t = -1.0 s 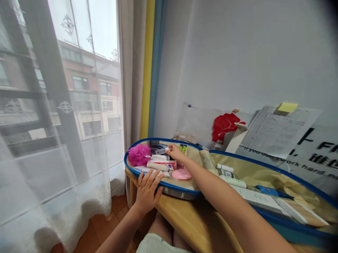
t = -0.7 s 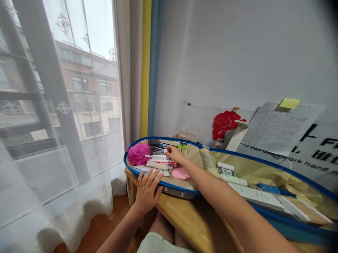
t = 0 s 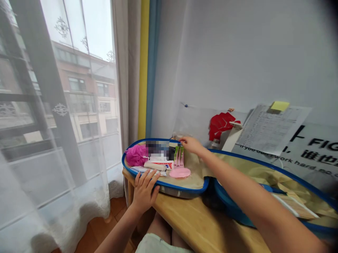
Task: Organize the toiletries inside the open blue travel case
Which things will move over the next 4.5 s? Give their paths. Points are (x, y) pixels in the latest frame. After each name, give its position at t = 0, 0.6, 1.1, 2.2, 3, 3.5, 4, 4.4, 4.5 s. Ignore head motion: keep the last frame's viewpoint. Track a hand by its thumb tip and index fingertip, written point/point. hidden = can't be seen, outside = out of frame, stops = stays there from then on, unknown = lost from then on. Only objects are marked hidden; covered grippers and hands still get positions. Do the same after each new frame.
small white bottle: (220, 166) (220, 166) (221, 156) (155, 152) stops
small white packet: hidden hidden hidden (219, 166) (219, 166) (220, 166) (207, 146) (177, 166) (176, 167)
right hand: (179, 145)/(180, 142) (217, 166)/(217, 164) (219, 158)/(221, 157) (157, 152)/(158, 149) (218, 162)/(219, 161) (219, 167)/(220, 166) (210, 149)/(207, 148) (178, 163)/(180, 164) (177, 164)/(179, 165)

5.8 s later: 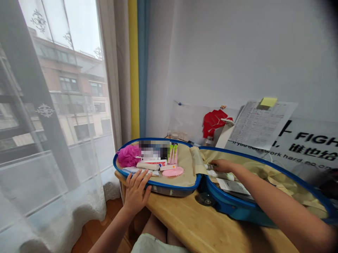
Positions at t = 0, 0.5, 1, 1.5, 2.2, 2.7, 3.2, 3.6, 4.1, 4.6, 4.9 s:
long white box: (233, 186) (233, 186) (233, 186) (237, 188) (172, 138) (144, 143) (148, 144) stops
black cylindrical bottle: hidden hidden hidden hidden hidden hidden hidden (238, 191) (243, 190) (162, 164) (149, 168)
left hand: (147, 184)/(151, 172) (147, 184)/(151, 172) (147, 184)/(151, 172) (148, 184)/(151, 172) (148, 184)/(151, 172) (148, 184)/(152, 171) (148, 184)/(151, 172) (147, 183)/(150, 171) (148, 184)/(151, 171) (147, 183)/(150, 170) (148, 178)/(150, 164)
right hand: (210, 169)/(209, 166) (210, 168)/(210, 165) (215, 169)/(215, 166) (251, 196)/(231, 183) (182, 143)/(179, 134) (150, 146)/(151, 142) (180, 145)/(177, 142) (251, 199)/(235, 188) (264, 198)/(249, 189) (172, 171)/(169, 160) (156, 177)/(152, 160)

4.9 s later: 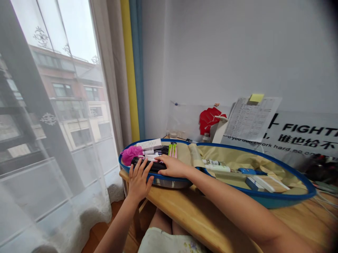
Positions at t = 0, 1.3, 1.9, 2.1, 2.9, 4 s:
white bottle with patterned label: (213, 162) (210, 162) (214, 153) (198, 139) (153, 159) (151, 157)
left hand: (152, 175)/(152, 162) (150, 169)/(152, 161) stops
right hand: (159, 173)/(154, 159) (211, 162)/(213, 162) (218, 153)/(218, 154) (205, 143)/(200, 138) (159, 163)/(155, 157) (223, 169)/(219, 166)

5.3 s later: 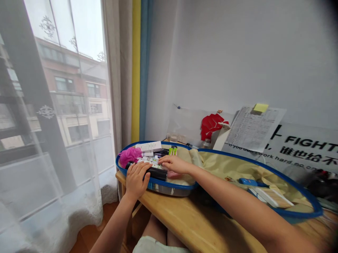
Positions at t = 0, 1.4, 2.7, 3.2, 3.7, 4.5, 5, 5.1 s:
blue tube: (249, 182) hidden (150, 153) stops
small metallic clip: (229, 179) (229, 179) (229, 179) (228, 178) (227, 177) (182, 155) (175, 159) (174, 160)

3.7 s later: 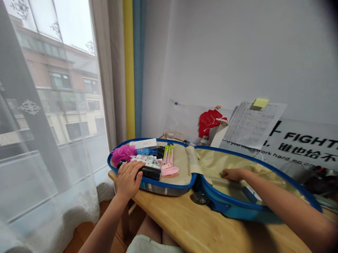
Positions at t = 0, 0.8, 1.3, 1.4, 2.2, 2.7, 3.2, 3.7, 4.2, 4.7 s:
small metallic clip: (223, 174) (175, 153) (168, 157) (168, 158) (169, 158) (172, 151) (168, 157) hidden hidden hidden
pack of cotton swabs: (275, 197) (275, 197) (275, 197) (275, 197) (275, 197) (275, 197) (275, 197) (275, 197) (265, 194) (233, 161)
right hand: (219, 173)/(220, 173) (176, 152)/(174, 151) unknown

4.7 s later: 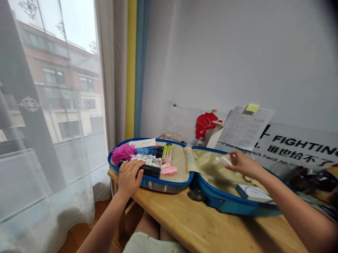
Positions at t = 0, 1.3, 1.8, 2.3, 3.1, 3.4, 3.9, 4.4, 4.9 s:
black cylindrical bottle: (145, 169) (140, 170) (139, 172) (138, 171) (141, 169) (145, 172) (164, 173) stops
pack of cotton swabs: (227, 160) (168, 160) stops
blue and white box: (252, 193) (247, 190) (242, 179) (237, 166) (168, 159) (171, 158) (171, 158) (171, 158) (167, 154)
open blue travel case: (193, 170) (193, 170) (193, 170) (193, 170) (193, 170) (193, 170) (193, 170) (179, 167) (175, 165)
left hand: (142, 169)/(145, 163) (142, 169)/(145, 163) (142, 168)/(145, 163) (142, 169)/(146, 163) (141, 168)/(146, 162) (140, 167)/(143, 158) (176, 183)/(178, 179) (156, 173)/(158, 171) (155, 155)/(154, 147)
right hand: (223, 165)/(226, 157) (247, 189)/(251, 188) unknown

